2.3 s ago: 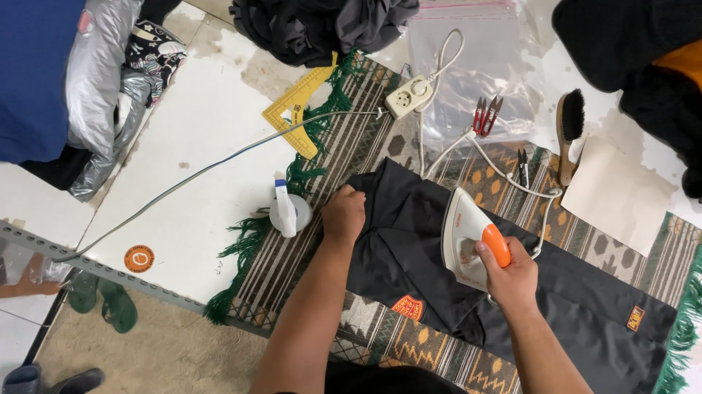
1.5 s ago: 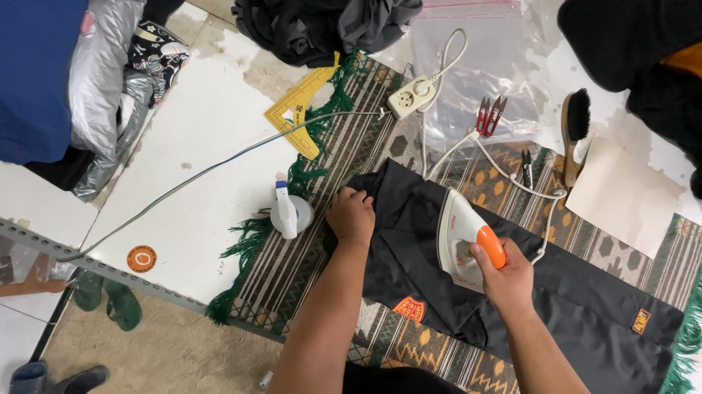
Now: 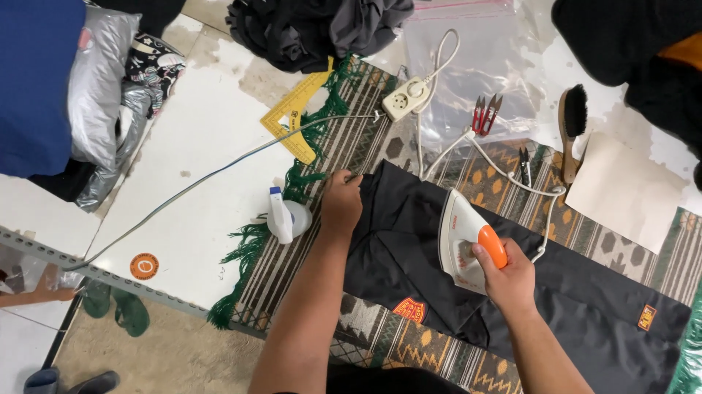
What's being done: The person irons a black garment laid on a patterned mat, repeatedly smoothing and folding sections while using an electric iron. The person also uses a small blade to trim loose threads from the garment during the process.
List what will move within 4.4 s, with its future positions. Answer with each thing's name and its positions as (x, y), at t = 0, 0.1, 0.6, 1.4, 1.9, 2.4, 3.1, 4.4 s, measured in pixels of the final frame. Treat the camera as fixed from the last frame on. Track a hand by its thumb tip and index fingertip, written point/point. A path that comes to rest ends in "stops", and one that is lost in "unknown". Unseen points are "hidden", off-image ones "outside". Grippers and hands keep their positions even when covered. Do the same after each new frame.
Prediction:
white and orange electric iron: (469, 242) (471, 241) (470, 240) (498, 211) (528, 221) (621, 262) (615, 268) (615, 268)
black garment with orange patches: (507, 287) (506, 286) (503, 278) (503, 278) (503, 278) (503, 278) (503, 278) (466, 253)
black thread snips: (524, 167) (524, 167) (524, 167) (524, 167) (524, 167) (524, 167) (524, 167) (368, 190)
left hand: (355, 184)/(358, 180) (356, 187)/(362, 186) (356, 164)/(356, 164) (350, 184)/(350, 186) (344, 188)/(343, 188) (340, 190)/(340, 192) (350, 194)/(348, 197) (347, 189)/(349, 186)
right hand: (476, 245)/(486, 248) (479, 244)/(489, 248) (478, 242)/(488, 248) (507, 229)/(515, 224) (516, 236)/(535, 232) (598, 266)/(613, 276) (534, 269)/(538, 274) (374, 200)/(373, 184)

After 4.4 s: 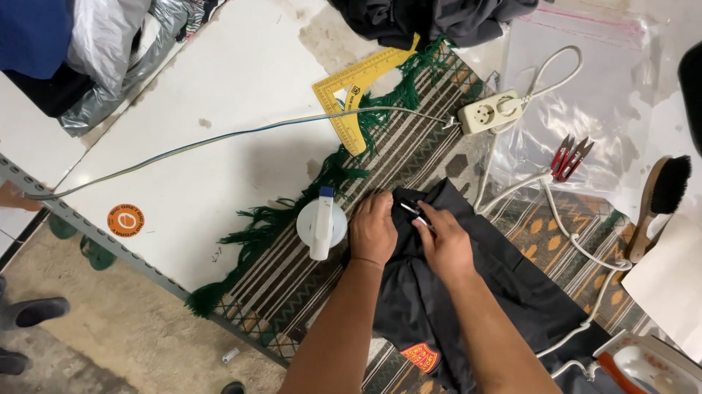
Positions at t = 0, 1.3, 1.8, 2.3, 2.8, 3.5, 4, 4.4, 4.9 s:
black garment with orange patches: (499, 312) (515, 316) (514, 317) (524, 324) (524, 321) (523, 328) (520, 334) stops
black thread snips: (414, 210) (418, 215) (417, 213) (470, 208) (475, 202) (479, 223) (503, 258) (487, 325) (488, 389)
left hand: (388, 201)/(391, 198) (391, 198)/(393, 195) (389, 198)/(392, 195) (408, 190)/(414, 179) (429, 186)/(427, 188) (423, 199)/(420, 198) (396, 147)/(397, 152) (393, 192)/(398, 183) (402, 208)/(410, 201)
right hand: (414, 223)/(419, 204) (413, 219)/(414, 207) (413, 218)/(412, 208) (464, 214)/(473, 200) (462, 201)/(469, 188) (463, 223)/(468, 211) (490, 253)/(496, 243) (473, 316)/(473, 302) (477, 379)/(481, 364)

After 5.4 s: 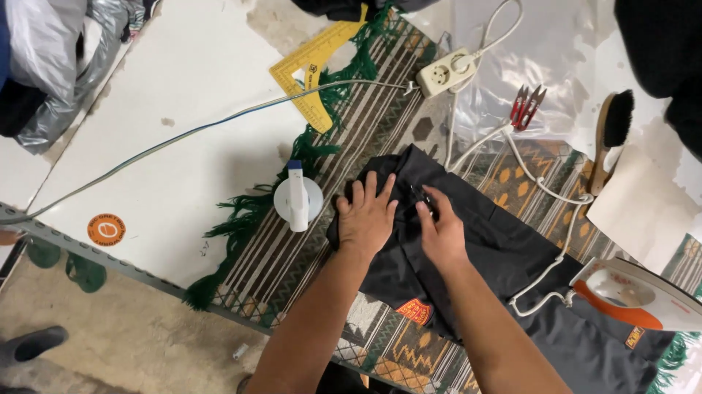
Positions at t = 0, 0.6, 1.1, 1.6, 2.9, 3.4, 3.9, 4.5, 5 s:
black garment with orange patches: (505, 279) (505, 279) (505, 279) (503, 286) (511, 289) stops
black thread snips: (426, 200) (409, 186) (456, 234) (461, 324) (538, 188) stops
left hand: (396, 202)/(391, 177) (391, 202)/(390, 188) (386, 205)/(388, 191) (388, 230)/(390, 218) (383, 228)/(378, 218) (392, 243)/(393, 246) (403, 290)/(398, 253) (454, 314)/(460, 281) (499, 352)/(498, 315)
right hand: (419, 206)/(424, 189) (403, 191)/(409, 178) (448, 234)/(456, 218) (454, 329)/(462, 308) (437, 259)/(440, 240) (395, 287)/(401, 252) (410, 314)/(415, 279) (554, 333)/(587, 340) (536, 331)/(566, 319)

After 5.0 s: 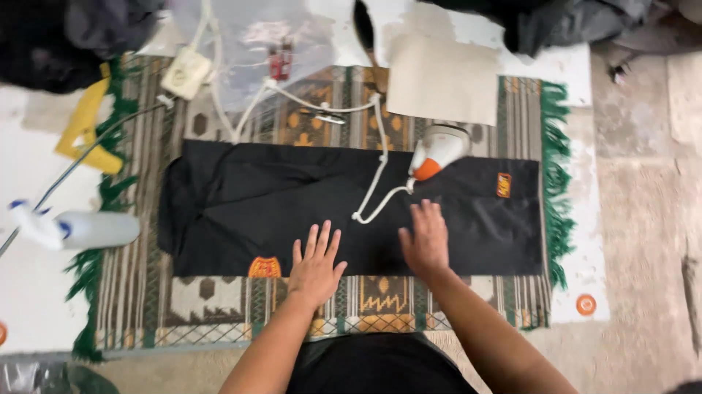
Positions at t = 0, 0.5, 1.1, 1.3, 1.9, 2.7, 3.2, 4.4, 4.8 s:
white and orange electric iron: (439, 151) (439, 151) (439, 151) (439, 151) (439, 151) (439, 151) (441, 149) (466, 92) (476, 89)
left hand: (346, 261)/(339, 232) (349, 260)/(333, 230) (380, 260)/(381, 230) (386, 260)/(382, 233) (387, 257)/(383, 231) (389, 256)/(383, 229) (387, 258)/(385, 229) (341, 254)/(332, 228) (347, 261)/(337, 228)
right hand: (404, 229)/(414, 205) (482, 226)/(497, 206) (459, 201)/(457, 198) (450, 202)/(452, 198) (445, 200)/(452, 209) (525, 172)/(582, 162) (413, 160)/(420, 166) (449, 119)/(461, 130) (466, 171)/(488, 160)

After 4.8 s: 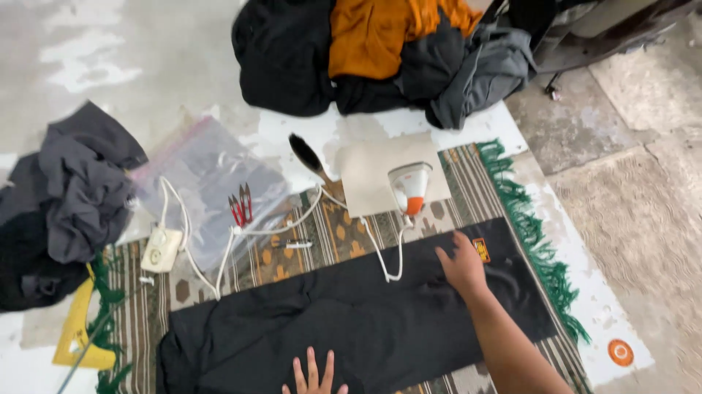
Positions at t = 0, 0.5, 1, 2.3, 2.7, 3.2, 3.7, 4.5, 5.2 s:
black garment with orange patches: (356, 320) (356, 320) (366, 325) (346, 339) (354, 334) (354, 341) (317, 359) (308, 342) (304, 340)
left hand: (352, 381)/(332, 349) (375, 352)/(360, 329) (465, 332)/(451, 309) (503, 359)/(474, 305) (484, 349)/(479, 319) (509, 346)/(495, 309) (494, 361)/(465, 335) (360, 368)/(354, 359) (344, 313)/(334, 315)
right hand: (438, 249)/(455, 231) (507, 284)/(531, 278) (511, 268)/(520, 269) (478, 292)/(478, 263) (526, 270)/(520, 259) (512, 265)/(501, 250) (423, 293)/(422, 249) (432, 309)/(440, 297) (423, 388)/(423, 319)

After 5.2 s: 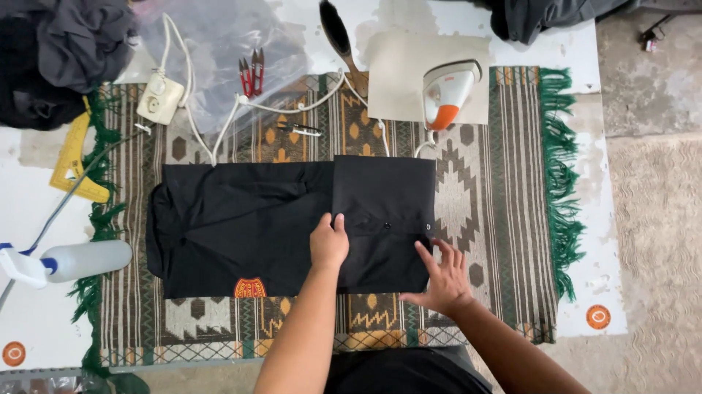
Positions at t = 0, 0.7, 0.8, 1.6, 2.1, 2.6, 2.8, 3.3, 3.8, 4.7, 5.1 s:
left hand: (339, 215)/(329, 215) (354, 236)/(332, 207) (349, 243)/(337, 211) (335, 217)/(340, 208) (328, 226)/(336, 227) (338, 225)/(333, 226) (333, 223)/(329, 223) (340, 219)/(328, 215) (330, 223)/(320, 222) (330, 258)/(322, 263) (379, 240)/(368, 207)
right hand: (397, 298)/(416, 239) (433, 287)/(427, 261) (433, 287)/(427, 260) (360, 246)/(363, 237) (354, 230)/(359, 229) (401, 253)/(417, 226) (397, 253)/(411, 226) (428, 231)/(440, 220) (421, 217)/(434, 213) (417, 213)/(432, 206) (395, 220)/(400, 194)

